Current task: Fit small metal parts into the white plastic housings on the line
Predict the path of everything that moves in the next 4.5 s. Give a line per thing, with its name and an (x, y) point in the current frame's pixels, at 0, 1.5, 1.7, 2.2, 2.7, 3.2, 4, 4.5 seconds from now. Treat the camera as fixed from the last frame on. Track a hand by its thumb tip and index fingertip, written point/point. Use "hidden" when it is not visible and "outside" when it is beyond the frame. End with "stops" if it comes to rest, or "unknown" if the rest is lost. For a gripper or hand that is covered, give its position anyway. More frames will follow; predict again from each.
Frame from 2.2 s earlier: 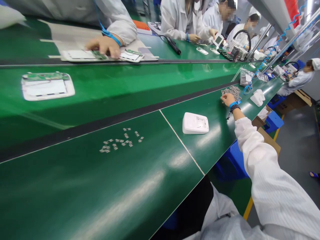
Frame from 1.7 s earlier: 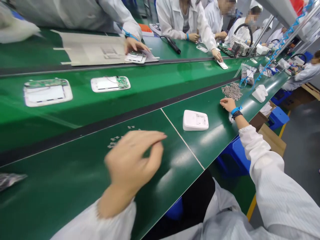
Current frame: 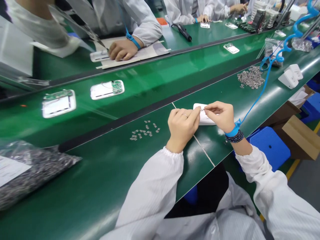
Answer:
left hand: (197, 112)/(200, 110) (200, 113)/(203, 118) (199, 113)/(201, 121) (200, 113)/(198, 123) (199, 112)/(200, 120) (199, 114)/(202, 120) (203, 118)/(205, 114) (198, 117)/(200, 113)
right hand: (203, 111)/(203, 110) (208, 113)/(202, 115) (207, 113)/(204, 116) (207, 114)/(203, 117) (202, 112)/(203, 111) (202, 116)/(204, 114) (224, 103)/(224, 103) (260, 89)/(260, 86)

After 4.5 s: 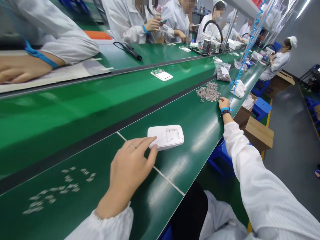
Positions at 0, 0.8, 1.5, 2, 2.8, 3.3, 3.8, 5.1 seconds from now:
white plastic housing: (166, 137) (165, 136) (165, 136) (165, 137) (165, 136) (166, 136) (158, 148) (155, 151)
left hand: (155, 145)/(158, 139) (152, 145)/(156, 140) (152, 145)/(156, 138) (153, 145)/(157, 139) (152, 145)/(155, 134) (157, 145)/(158, 134) (157, 161)/(160, 152) (156, 162)/(153, 143)
right hand: (220, 101)/(219, 98) (222, 95)/(221, 94) (222, 97)/(221, 97) (225, 96)/(224, 96) (217, 101)/(217, 100) (218, 103)/(218, 103) (184, 130)/(180, 128) (159, 135)/(165, 134)

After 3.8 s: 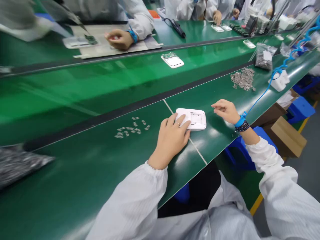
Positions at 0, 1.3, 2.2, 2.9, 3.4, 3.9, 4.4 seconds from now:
white plastic housing: (191, 119) (188, 121) (166, 149) (148, 161) (142, 157) (147, 154) (144, 156)
small metal part: hidden hidden hidden (149, 120) (138, 134) (139, 148) (141, 147)
left hand: (189, 129)/(192, 123) (188, 131)/(188, 114) (164, 163)/(163, 146) (148, 179)/(145, 154) (140, 155)/(138, 136) (139, 157)/(136, 131) (135, 152)/(134, 131)
right hand: (214, 110)/(211, 107) (193, 109)/(197, 110) (220, 95)/(219, 96) (151, 120)/(149, 118) (143, 135)/(138, 138) (140, 148)/(140, 152) (142, 146)/(145, 150)

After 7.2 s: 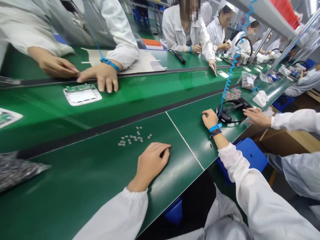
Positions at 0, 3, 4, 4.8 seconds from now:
white plastic housing: (260, 100) (259, 96) (166, 146) (167, 148)
left hand: (167, 149)/(172, 148) (168, 145)/(172, 144) (167, 143)/(168, 135) (165, 144)/(166, 137)
right hand: (205, 115)/(202, 114) (255, 102)/(257, 102) (207, 111)/(207, 108) (200, 116)/(200, 116)

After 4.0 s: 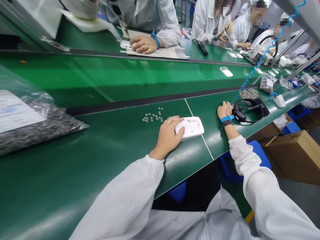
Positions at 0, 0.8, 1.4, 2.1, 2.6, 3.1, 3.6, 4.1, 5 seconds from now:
white plastic housing: (190, 127) (189, 129) (189, 128) (183, 132) (207, 134) (196, 134) (191, 135) (188, 138) (188, 137)
small metal part: hidden hidden hidden hidden hidden hidden (195, 118) (185, 128) (185, 126)
left hand: (183, 127)/(184, 120) (181, 128)/(183, 122) (186, 135)/(182, 120) (184, 145)/(183, 136) (199, 150)/(203, 135) (190, 147)/(193, 139) (175, 132)/(176, 125) (183, 130)/(185, 129) (182, 130)/(186, 130)
right hand: (222, 106)/(221, 103) (214, 110)/(214, 109) (213, 108)/(213, 107) (211, 108)/(212, 106) (209, 108)/(211, 107) (207, 110)/(209, 106) (194, 119)/(194, 117) (183, 130)/(185, 130) (187, 128)/(186, 132)

